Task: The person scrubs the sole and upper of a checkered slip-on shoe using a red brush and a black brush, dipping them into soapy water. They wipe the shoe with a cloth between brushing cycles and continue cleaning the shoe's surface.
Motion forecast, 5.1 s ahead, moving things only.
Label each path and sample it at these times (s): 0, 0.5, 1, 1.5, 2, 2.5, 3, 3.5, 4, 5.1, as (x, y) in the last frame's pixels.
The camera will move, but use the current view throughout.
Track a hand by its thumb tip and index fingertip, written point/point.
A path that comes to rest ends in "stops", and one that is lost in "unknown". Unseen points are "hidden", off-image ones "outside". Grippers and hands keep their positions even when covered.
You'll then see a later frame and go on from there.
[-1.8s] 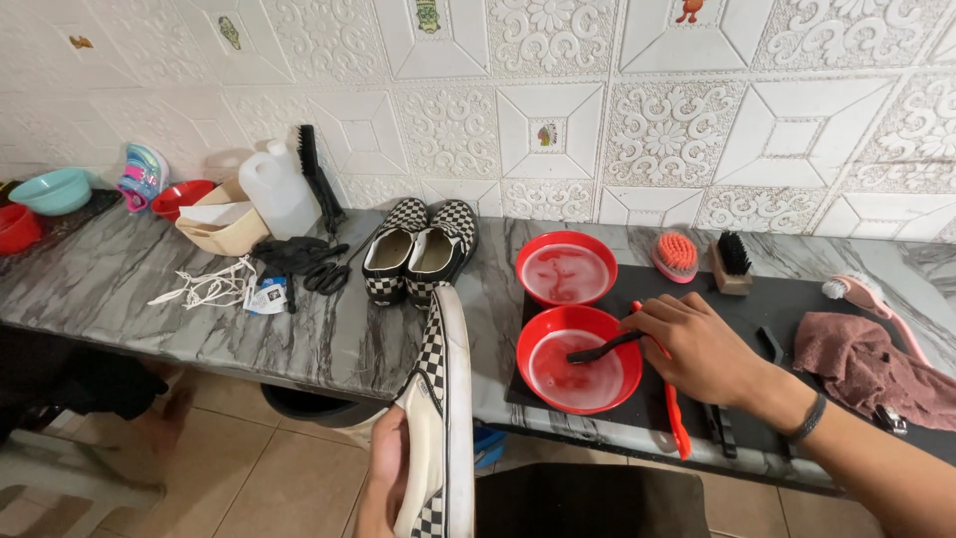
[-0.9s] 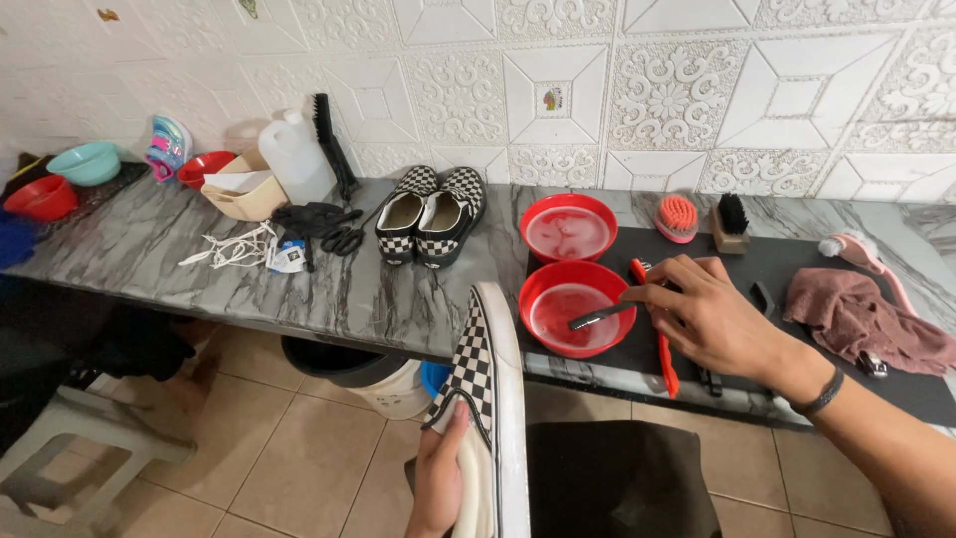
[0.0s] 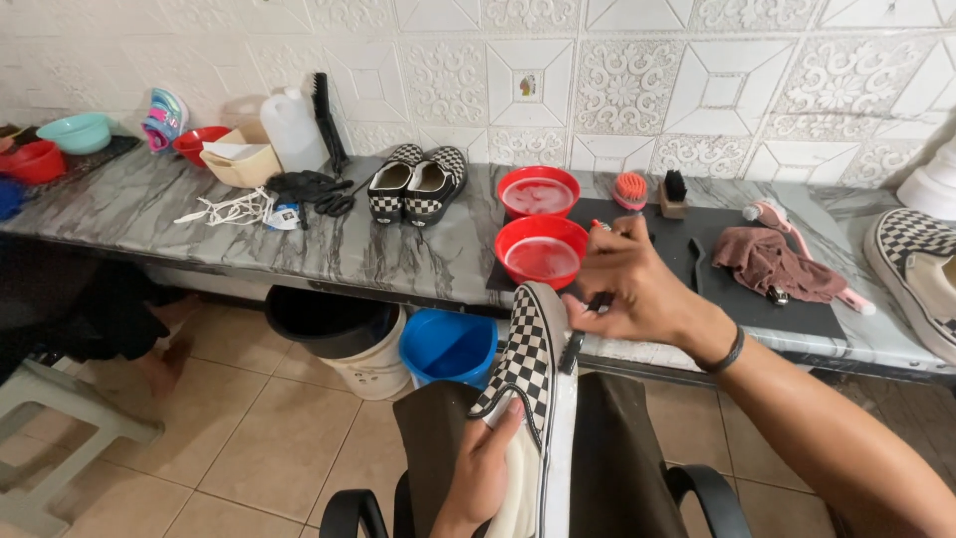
checkered slip-on shoe with cream sides: (530, 411) (527, 407) (522, 401) (519, 407) (519, 404) (521, 408) (520, 402) (519, 408) (480, 398) (496, 404)
thin black brush: (583, 329) (564, 376) (572, 392) (566, 386) (554, 378) (557, 363) (547, 362) (541, 411) (663, 418) (651, 429)
left hand: (514, 398)/(533, 384) (513, 398)/(529, 385) (503, 390)/(518, 399) (498, 385)/(509, 412) (502, 371)/(510, 399) (503, 373)/(516, 367) (506, 374)/(525, 371) (504, 369)/(527, 369) (469, 395)/(474, 410) (487, 405)/(486, 425)
right hand: (560, 304)/(608, 314) (549, 336)/(581, 347) (555, 347)/(594, 358) (552, 353)/(592, 364) (543, 351)/(572, 364) (538, 346)/(562, 359) (536, 353)/(554, 365) (528, 376)/(554, 384) (687, 415)/(681, 423) (667, 440)/(662, 435)

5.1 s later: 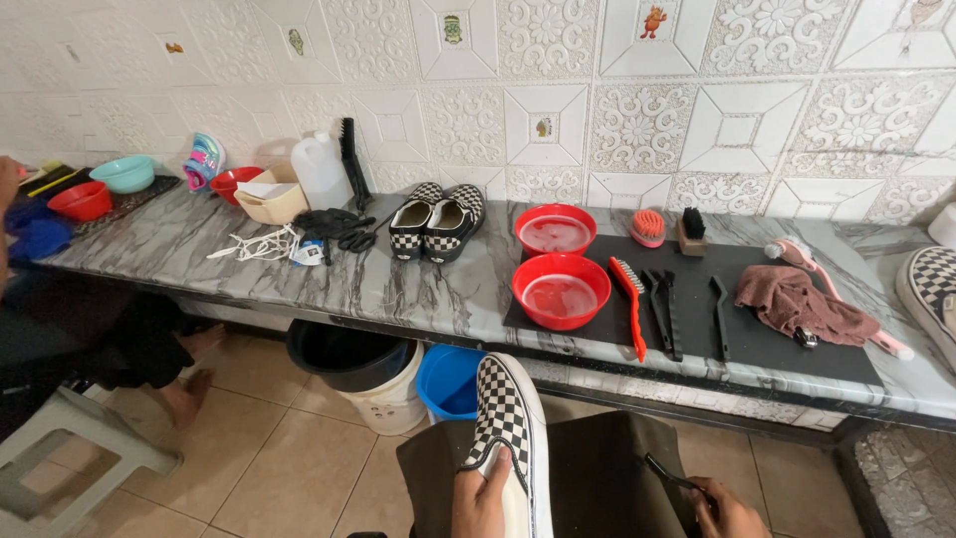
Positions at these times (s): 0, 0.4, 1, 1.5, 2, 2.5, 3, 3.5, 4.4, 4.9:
checkered slip-on shoe with cream sides: (514, 448) (510, 451) (509, 450) (509, 446) (508, 456) (503, 461) (498, 456) (487, 438) (482, 440) (486, 445)
thin black brush: (677, 478) (676, 480) (674, 482) (687, 472) (678, 468) (674, 469) (663, 457) (589, 224) (584, 279) (588, 286)
left hand: (504, 449)/(503, 471) (501, 445)/(497, 472) (500, 444)/(494, 474) (498, 442)/(500, 466) (497, 444)/(506, 462) (493, 449)/(505, 475) (486, 444)/(499, 464) (488, 466)/(478, 459) (467, 448)/(467, 460) (493, 459)/(469, 464)
right hand: (695, 492)/(690, 486) (694, 493)/(691, 485) (697, 498)/(688, 480) (716, 501)/(697, 473) (713, 495)/(694, 466) (704, 492)/(686, 463) (680, 475)/(669, 450) (625, 228)/(603, 221) (623, 274)/(596, 268) (628, 278)/(606, 271)

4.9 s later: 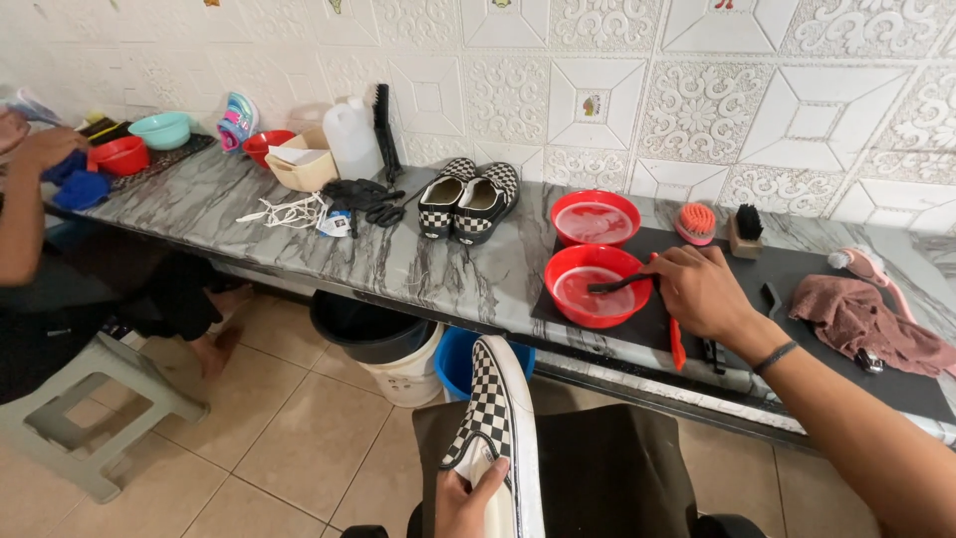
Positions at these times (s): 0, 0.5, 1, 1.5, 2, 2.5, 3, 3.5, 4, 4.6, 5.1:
checkered slip-on shoe with cream sides: (500, 441) (502, 438) (501, 438) (426, 432) (384, 438) (483, 432) (546, 447) (537, 461) stops
thin black brush: (621, 282) (629, 288) (619, 289) (621, 281) (621, 281) (608, 282) (608, 357) (592, 395) (598, 386) (594, 426) (589, 417)
left hand: (507, 457)/(481, 456) (508, 452)/(477, 456) (501, 441)/(476, 441) (415, 403)/(426, 398) (375, 425)/(360, 438) (470, 416)/(469, 408) (539, 439)/(527, 419) (531, 441)/(529, 409) (534, 431)/(529, 396) stops
right hand: (667, 278)/(644, 268) (661, 288)/(649, 274) (662, 289)/(644, 267) (751, 302)/(775, 333) (587, 296)/(581, 280) (649, 290)/(626, 282) (611, 333)/(637, 328) (587, 357)/(624, 368) (588, 366)/(621, 379) (587, 385)/(623, 399) (584, 385)/(617, 402)

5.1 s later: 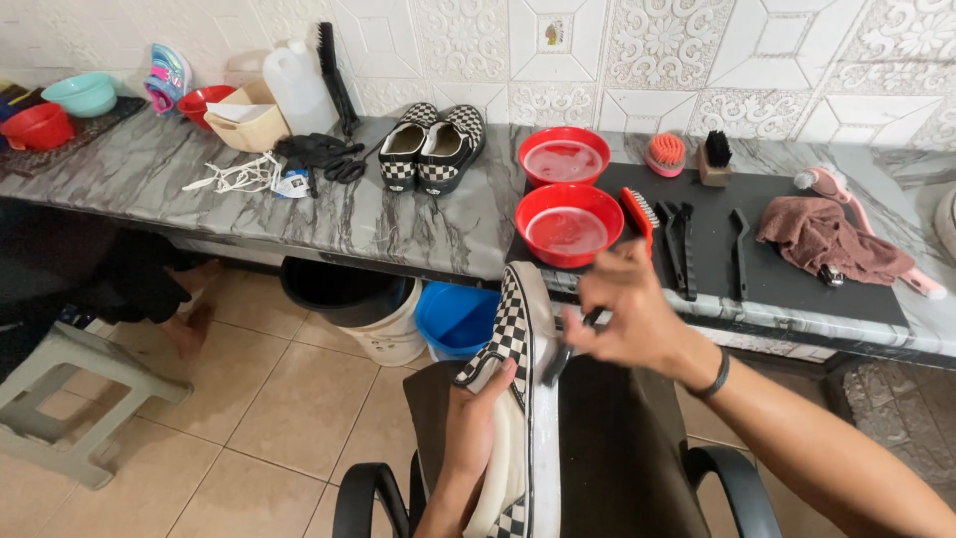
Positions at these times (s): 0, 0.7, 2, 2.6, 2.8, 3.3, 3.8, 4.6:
checkered slip-on shoe with cream sides: (520, 399) (521, 398) (515, 399) (502, 396) (501, 396) (494, 391) (515, 393) (506, 393)
thin black brush: (566, 350) (575, 332) (598, 307) (596, 270) (600, 215) (599, 222) (603, 330) (560, 360)
left hand: (511, 364)/(507, 331) (512, 363)/(507, 334) (506, 366)/(506, 346) (486, 372)/(489, 348) (485, 376)/(485, 350) (484, 382)/(475, 356) (525, 392)/(513, 358) (512, 393)/(505, 371)
right hand: (560, 320)/(593, 333) (564, 310)/(596, 322) (596, 288)/(624, 305) (600, 242)/(630, 259) (630, 216)/(633, 208) (639, 227)/(625, 213) (608, 330)/(616, 341) (575, 350)/(592, 359)

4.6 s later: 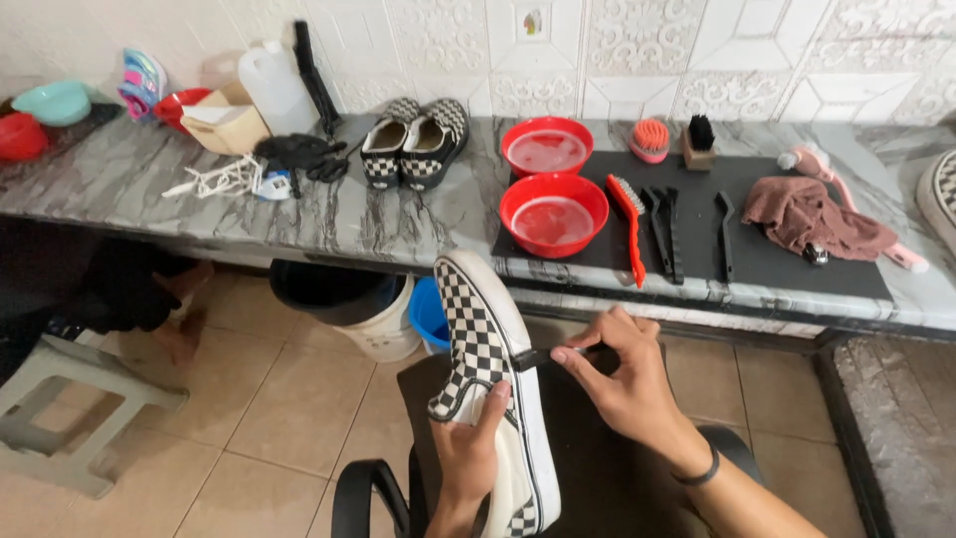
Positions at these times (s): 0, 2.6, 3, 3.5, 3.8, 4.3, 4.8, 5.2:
checkered slip-on shoe with cream sides: (497, 392) (465, 337) (476, 365) (513, 419) (525, 397) (519, 407) stops
thin black brush: (550, 356) (583, 226) (591, 216) (603, 291) (565, 317) (537, 320) (535, 318) (536, 366)
left hand: (503, 392)/(496, 370) (472, 355)/(437, 356) (470, 360)/(458, 345) (508, 410)/(516, 389) (527, 412)/(524, 385) (522, 417)/(523, 389) (520, 416)/(521, 390) (513, 412)/(511, 381)
right hand: (565, 344)/(583, 353) (621, 211)/(602, 207) (636, 211)/(614, 196) (626, 275)/(627, 273) (549, 269)/(589, 273) (516, 290)/(549, 293) (513, 293)/(547, 290) (518, 322)/(553, 328)

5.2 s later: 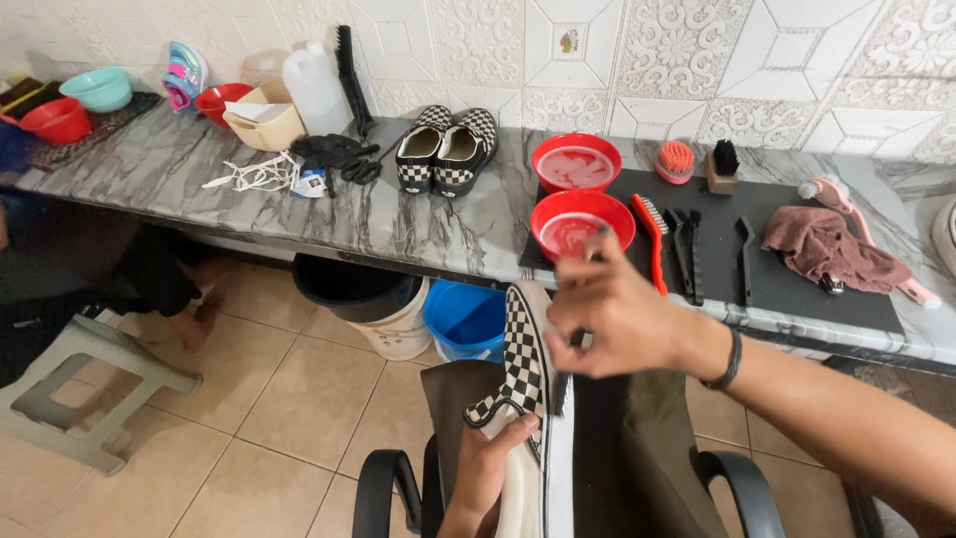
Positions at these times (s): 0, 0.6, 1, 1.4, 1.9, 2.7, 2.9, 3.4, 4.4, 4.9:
checkered slip-on shoe with cream sides: (533, 408) (530, 413) (535, 414) (530, 404) (520, 402) (495, 388) (491, 384) (533, 377) (554, 400) (503, 399)
thin black brush: (565, 374) (585, 390) (597, 338) (586, 366) (608, 345) (719, 235) stops
dusty pink cloth: (831, 250) (831, 250) (831, 250) (831, 250) (831, 250) (831, 250) (807, 226) (941, 158) (597, 320) (786, 271)
left hand: (535, 415)/(532, 386) (529, 409)/(527, 387) (533, 412)/(532, 388) (538, 409)/(528, 383) (529, 406)/(518, 384) (506, 417)/(482, 407) (500, 410)/(472, 407) (538, 380)/(532, 360) (566, 389)/(559, 367) (502, 404)/(486, 377)
right hand: (550, 331)/(583, 339) (561, 353)/(594, 361) (573, 317)/(607, 331) (592, 322)/(616, 344) (599, 323)/(620, 351) (728, 220)/(723, 220) (787, 237)/(805, 226) outside (593, 328)/(601, 311) (820, 240)/(833, 228)

